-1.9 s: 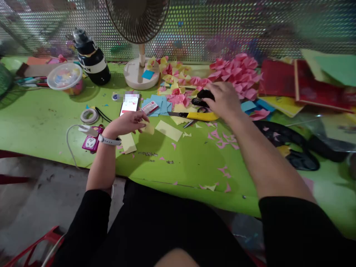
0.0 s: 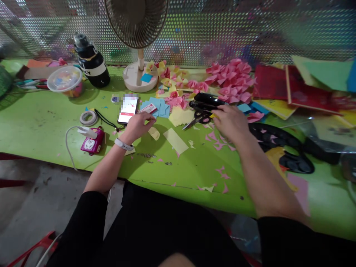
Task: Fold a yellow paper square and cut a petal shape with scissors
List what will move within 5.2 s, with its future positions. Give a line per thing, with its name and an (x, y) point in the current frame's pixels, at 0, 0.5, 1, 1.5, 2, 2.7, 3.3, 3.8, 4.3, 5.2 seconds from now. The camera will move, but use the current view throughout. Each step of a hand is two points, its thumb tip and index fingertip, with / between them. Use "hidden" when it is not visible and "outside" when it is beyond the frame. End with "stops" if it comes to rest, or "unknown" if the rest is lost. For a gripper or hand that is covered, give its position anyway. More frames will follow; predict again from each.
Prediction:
yellow utility knife: (214, 116) (222, 120) stops
yellow paper square for petal: hidden (178, 113) (179, 116) (178, 116) (183, 116) (167, 133) (173, 139) (178, 136) stops
left hand: (154, 121)/(155, 122) (153, 119)/(154, 121) (158, 123)/(158, 126) (159, 124)/(160, 127) (165, 126)/(166, 128) (168, 127)/(171, 123) (172, 132)/(174, 131) (180, 143)/(182, 133) (181, 142)/(183, 133) (179, 141)/(181, 129)
right hand: (211, 117)/(207, 113) (186, 119)/(183, 122) (181, 118)/(184, 122) (184, 121)/(182, 124) (188, 114)/(186, 116) (173, 139)/(166, 138) (179, 151)/(174, 145) (183, 140)/(184, 139) (183, 140)/(184, 141) (186, 134)/(191, 132)

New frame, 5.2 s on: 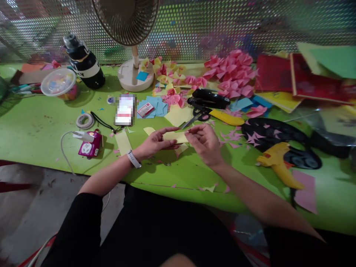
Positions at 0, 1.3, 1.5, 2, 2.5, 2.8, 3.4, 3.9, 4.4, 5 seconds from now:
yellow paper square for petal: (176, 137) (173, 138) (178, 133) (175, 133) (176, 142) (175, 141) (180, 140) (180, 140) (182, 141) (181, 145)
left hand: (177, 142)/(179, 129) (177, 146)/(175, 127) (172, 139)/(170, 122) (173, 132)/(173, 135) (176, 142)/(171, 144) (177, 143)/(173, 143) (181, 146)/(182, 144) (182, 144)/(180, 147) (183, 145)/(179, 148) (187, 152)/(180, 158)
right hand: (184, 135)/(189, 132) (178, 144)/(184, 148) (184, 139)/(188, 143) (178, 144)/(179, 148) (185, 148)/(177, 149) (184, 149)/(177, 149) (183, 140)/(184, 141) (183, 141)/(184, 141) (185, 138)/(188, 140) (182, 141)/(186, 145)

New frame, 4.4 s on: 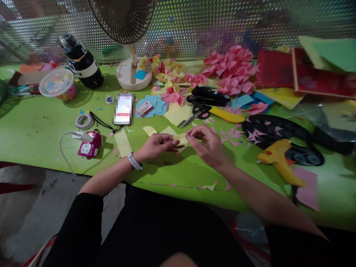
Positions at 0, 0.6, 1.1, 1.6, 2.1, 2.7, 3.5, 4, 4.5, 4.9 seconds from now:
black scissors: (196, 114) (196, 114) (196, 114) (196, 114) (196, 114) (196, 114) (194, 116) (198, 133) (203, 138) (209, 118)
yellow paper square for petal: (181, 139) (180, 144) (179, 140) (179, 135) (178, 135) (160, 117) (166, 126) stops
left hand: (182, 144)/(178, 147) (186, 151)/(179, 156) (183, 146)/(175, 151) (180, 140)/(175, 140) (179, 139)/(174, 140) (159, 118)/(157, 124) (165, 126)/(163, 129) stops
right hand: (184, 137)/(188, 138) (181, 139)/(185, 144) (180, 140)/(189, 149) (180, 138)/(185, 146) (178, 137)/(183, 146) (189, 129)/(192, 136) (203, 110)/(197, 114) (208, 125)/(202, 127) (211, 135)/(208, 135) (211, 121)/(209, 116)

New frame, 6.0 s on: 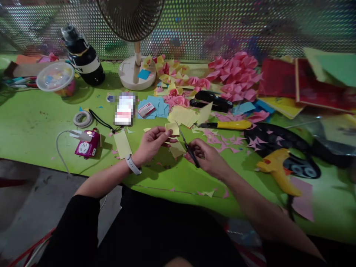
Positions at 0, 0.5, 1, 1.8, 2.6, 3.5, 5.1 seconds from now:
yellow utility knife: (226, 125) (226, 125) (226, 125) (226, 125) (226, 125) (210, 117) (207, 120)
black scissors: (187, 147) (186, 148) (206, 145) (211, 152) (211, 152) (211, 152) hidden
yellow paper square: (204, 113) (204, 113) (204, 113) outside (192, 112) (179, 116) (179, 116)
right hand: (180, 156)/(187, 153) (180, 156)/(185, 155) (207, 152)/(211, 149) (301, 164)/(299, 157) (201, 115)/(192, 113) (213, 120)/(205, 113) unknown

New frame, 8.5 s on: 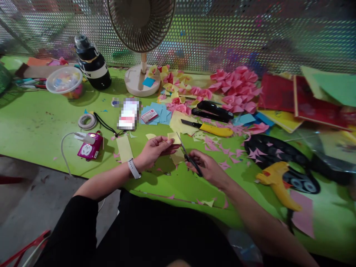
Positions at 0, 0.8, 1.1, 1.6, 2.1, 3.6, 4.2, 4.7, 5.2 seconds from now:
black scissors: (186, 154) (186, 154) (186, 154) (186, 154) (187, 154) (193, 158) (192, 161) (193, 163) (201, 152)
yellow paper square for petal: (174, 139) (174, 138) (173, 138) (173, 138) (173, 138) (178, 149) (178, 154) (177, 156) (177, 148)
left hand: (175, 141)/(169, 144) (174, 141)/(170, 144) (174, 140)/(169, 143) (174, 140)/(169, 143) (173, 140)/(170, 143) (179, 151)/(175, 153) (179, 155)/(174, 157) (177, 157)/(173, 158) (176, 146)/(172, 150)
right hand: (182, 164)/(187, 164) (182, 164)/(187, 164) (182, 164)/(187, 166) (182, 163)/(189, 165) (184, 163)/(190, 167) (188, 169)/(197, 168) (188, 173)/(198, 170) (189, 177)/(198, 173) unknown

